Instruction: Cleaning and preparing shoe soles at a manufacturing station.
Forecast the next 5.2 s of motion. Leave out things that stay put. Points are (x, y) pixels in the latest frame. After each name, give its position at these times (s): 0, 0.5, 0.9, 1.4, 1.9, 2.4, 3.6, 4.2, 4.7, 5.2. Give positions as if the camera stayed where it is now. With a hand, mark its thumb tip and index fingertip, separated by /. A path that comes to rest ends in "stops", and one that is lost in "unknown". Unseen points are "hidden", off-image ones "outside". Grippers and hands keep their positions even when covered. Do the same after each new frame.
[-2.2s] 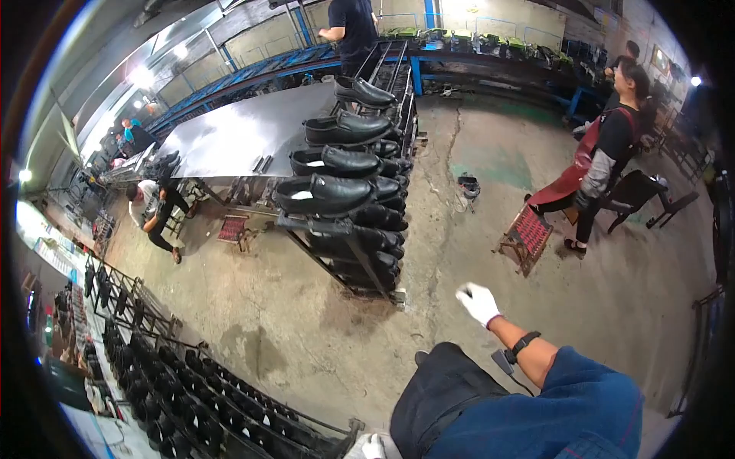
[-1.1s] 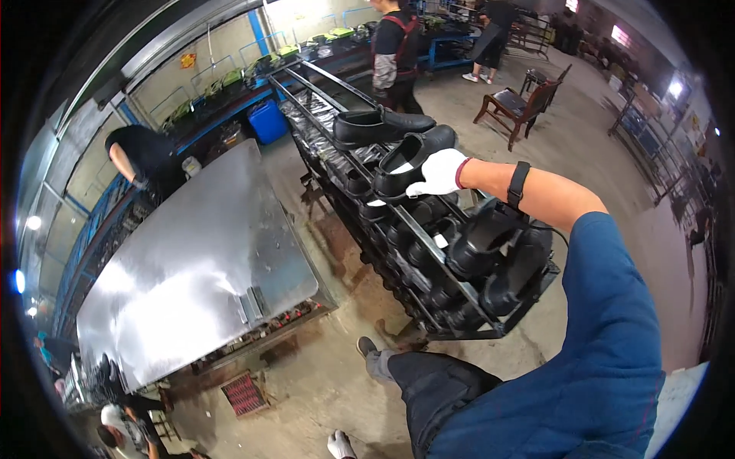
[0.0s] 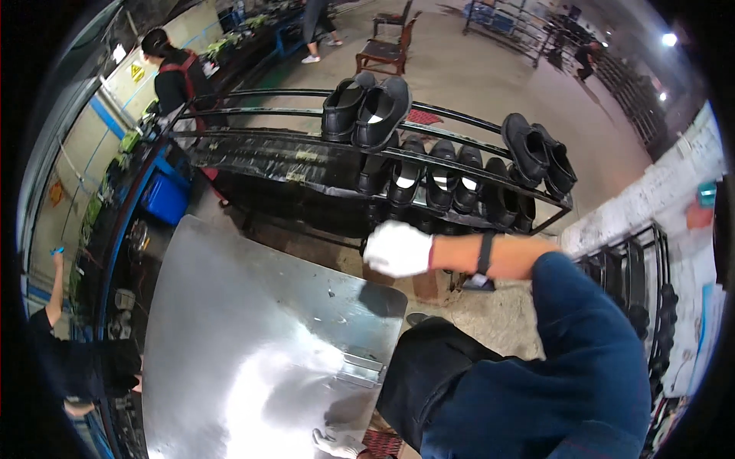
left hand: (327, 429)/(319, 428) (299, 422)/(286, 430) (298, 418)/(284, 429) (300, 417)/(286, 427) (300, 416)/(285, 427) (298, 417)/(283, 429) (300, 417)/(284, 428) (300, 418)/(285, 429) (302, 417)/(286, 428) (309, 416)/(290, 427)
right hand: (375, 264)/(380, 256) (356, 328)/(350, 310) stops

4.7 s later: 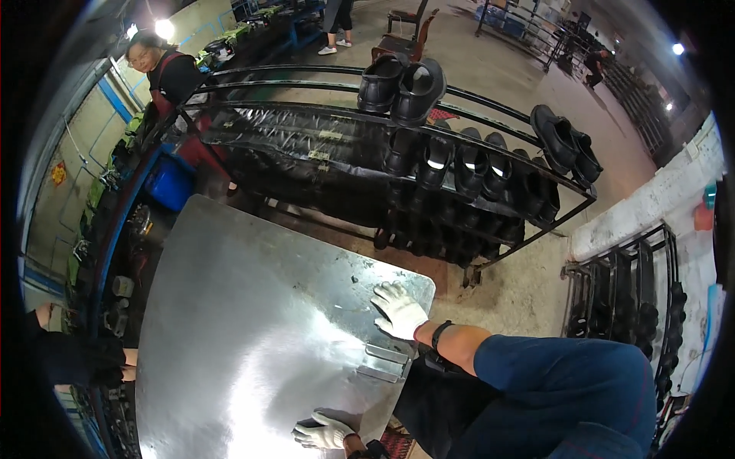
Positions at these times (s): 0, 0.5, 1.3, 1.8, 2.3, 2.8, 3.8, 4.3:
black loafer: hidden hidden (241, 272) (361, 364) (331, 384) (403, 312) (353, 314) (332, 314)
black loafer: hidden hidden (202, 300) (202, 300) (202, 300) (202, 300) (207, 296) (357, 366)
metal shoe last: hidden hidden hidden (308, 351) (308, 373) (367, 375) outside hidden
left hand: (313, 417)/(294, 428) (321, 415)/(300, 427) (285, 338)/(270, 336) (312, 350)/(315, 346) (315, 354)/(311, 351) (311, 355)/(299, 347) (263, 433)/(255, 431) (319, 344)/(322, 343)
right hand: (379, 321)/(374, 298) (380, 315)/(376, 294) (264, 284)/(269, 286) (403, 386)/(392, 370) (338, 396)/(316, 369) (426, 326)/(430, 304) (214, 298)/(228, 293) (364, 379)/(350, 329)

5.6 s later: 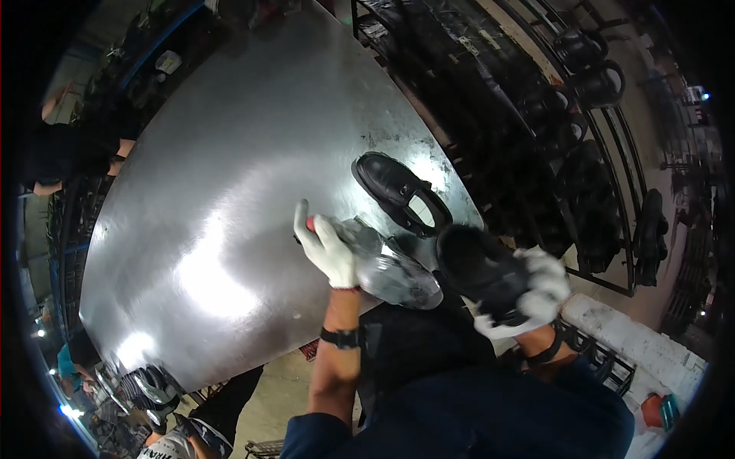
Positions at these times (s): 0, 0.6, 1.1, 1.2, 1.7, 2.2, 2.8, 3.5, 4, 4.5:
black loafer: (401, 193) (412, 161) (381, 144) (404, 146) (664, 195) (651, 176) stops
black loafer: (485, 273) (370, 185) (352, 178) (374, 173) (652, 159) (644, 149) stops
black loafer: hidden (328, 38) (328, 38) (328, 38) (328, 38) (328, 38) (347, 185) (424, 301) (469, 299) (399, 177)
metal shoe last: (388, 270) (396, 263) (184, 306) (163, 296) (163, 296) (163, 296) hidden hidden hidden hidden
metal shoe last: hidden hidden hidden hidden hidden hidden (257, 157) (410, 265) (385, 268) (371, 281)
left hand: (330, 216)/(313, 203) (370, 260)/(363, 243) (193, 302)/(198, 276) (207, 292)/(214, 272) (292, 260)/(299, 256) (298, 276)/(305, 276) (311, 169)/(308, 158) (360, 262)/(348, 242) (338, 200)/(352, 194) (382, 252)/(371, 236)
right hand: (485, 301)/(529, 295) (403, 201)/(419, 179) (396, 188)/(406, 179) (405, 193)/(410, 186) (647, 171)/(646, 175) (378, 59)/(381, 63) (379, 212)/(379, 199) (415, 332)/(420, 310) (479, 323)/(489, 302) (434, 223)/(452, 187)

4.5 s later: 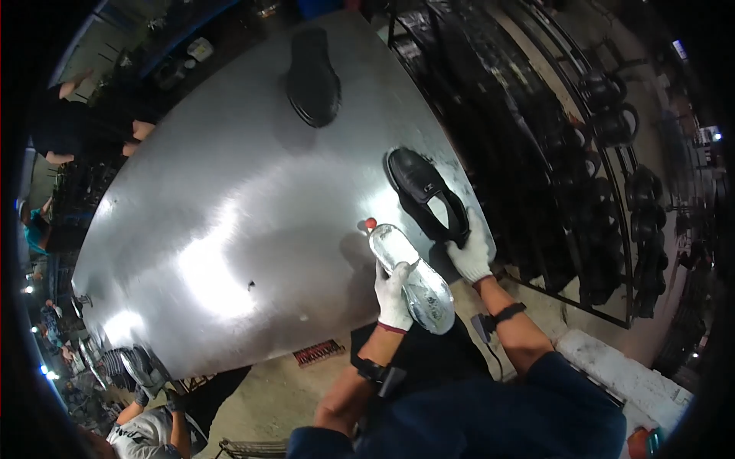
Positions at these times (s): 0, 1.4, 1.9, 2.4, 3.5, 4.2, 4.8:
black loafer: (425, 195) (438, 178) (438, 178) (408, 165) (501, 218) (440, 156) hidden
black loafer: (312, 78) (414, 293) (436, 220) (387, 192) (487, 233) (433, 160) hidden
metal shoe last: (411, 278) (159, 285) (159, 285) (159, 285) hidden hidden hidden
metal shoe last: hidden (403, 252) (424, 296) (405, 282) hidden hidden (147, 317)
left hand: (402, 263)/(392, 248) (380, 238)/(373, 223) (364, 221)/(370, 216) (401, 269)/(399, 254) (363, 218)/(342, 196) (363, 224)/(340, 197) (376, 206)/(367, 188)
right hand: (450, 243)/(471, 211) (410, 306)/(414, 275) (460, 257)/(491, 221) (416, 202)/(422, 202) (504, 233)/(497, 234) (433, 170)/(442, 171) (358, 56)/(352, 67)

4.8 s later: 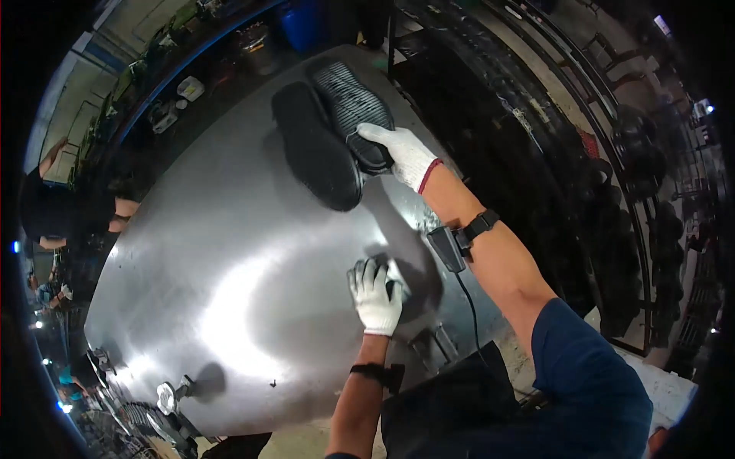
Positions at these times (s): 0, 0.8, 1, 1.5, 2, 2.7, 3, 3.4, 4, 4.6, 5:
black loafer: (354, 112) (414, 349) (432, 351) (438, 377) (507, 303) (474, 264) (474, 264) (474, 264) (474, 264) (474, 264) (440, 240)
black loafer: hidden hidden hidden (314, 161) (314, 161) (314, 161) (320, 142) (426, 279) (437, 378) (459, 318) (409, 277)
metal shoe last: hidden hidden (419, 332) (423, 363) (445, 368) (262, 364) (174, 399) (164, 403) stops
metal shoe last: hidden hidden hidden hidden hidden hidden hidden (371, 293) (508, 416) (455, 393) (426, 394)
left hand: (394, 283)/(384, 267) (369, 300)/(382, 291) (379, 314)/(386, 301) (396, 331)/(375, 309) (381, 292)/(385, 278) (251, 363)/(256, 340) (206, 383)/(208, 369) (377, 247)/(364, 239) (382, 322)/(375, 305) (386, 301)/(386, 294) (436, 341)/(423, 318)
right hand: (362, 127)/(355, 139) (400, 367)/(405, 326) (429, 399)/(424, 388) (436, 397)/(440, 378) (514, 329)/(541, 310) (369, 211)/(377, 185) (336, 148)/(339, 152) (455, 308)/(455, 278) (426, 388)/(430, 362) (484, 341)/(513, 307) (439, 266)/(450, 267)

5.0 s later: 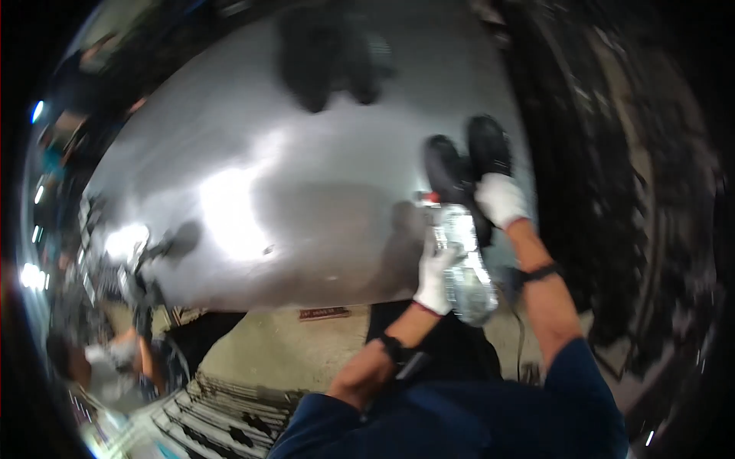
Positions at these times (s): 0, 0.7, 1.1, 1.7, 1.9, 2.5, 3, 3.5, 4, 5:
black loafer: (490, 155) (512, 159) (505, 173) (479, 113) hidden hidden hidden hidden hidden hidden
black loafer: (450, 178) (492, 177) (494, 185) (471, 113) hidden hidden hidden hidden hidden hidden
black loafer: (359, 57) (359, 57) hidden hidden hidden (351, 46) (431, 230) (447, 261) (531, 223) (493, 184)
metal shoe last: (462, 262) (124, 214) (124, 214) (124, 214) (124, 214) (124, 214) hidden hidden hidden hidden
metal shoe last: hidden hidden hidden hidden hidden hidden (392, 197) (476, 231) (466, 271) (141, 217)
left hand: (457, 247)/(449, 224) (282, 208)/(272, 201) (421, 199)/(411, 163) (424, 200)/(411, 170) (432, 194)/(421, 168) (362, 70)/(352, 72) (390, 171)/(394, 168) (427, 205)/(424, 189) (414, 177)/(420, 165) (291, 102)/(284, 101)
right hand: (478, 185)/(486, 192) (515, 203)/(517, 206) (489, 181)/(487, 181) (487, 127)/(493, 129) (505, 117)/(501, 116) (451, 153)/(445, 156) (459, 268)/(456, 239) (439, 274)/(458, 244) (535, 261)/(565, 252) (454, 227)/(465, 203)

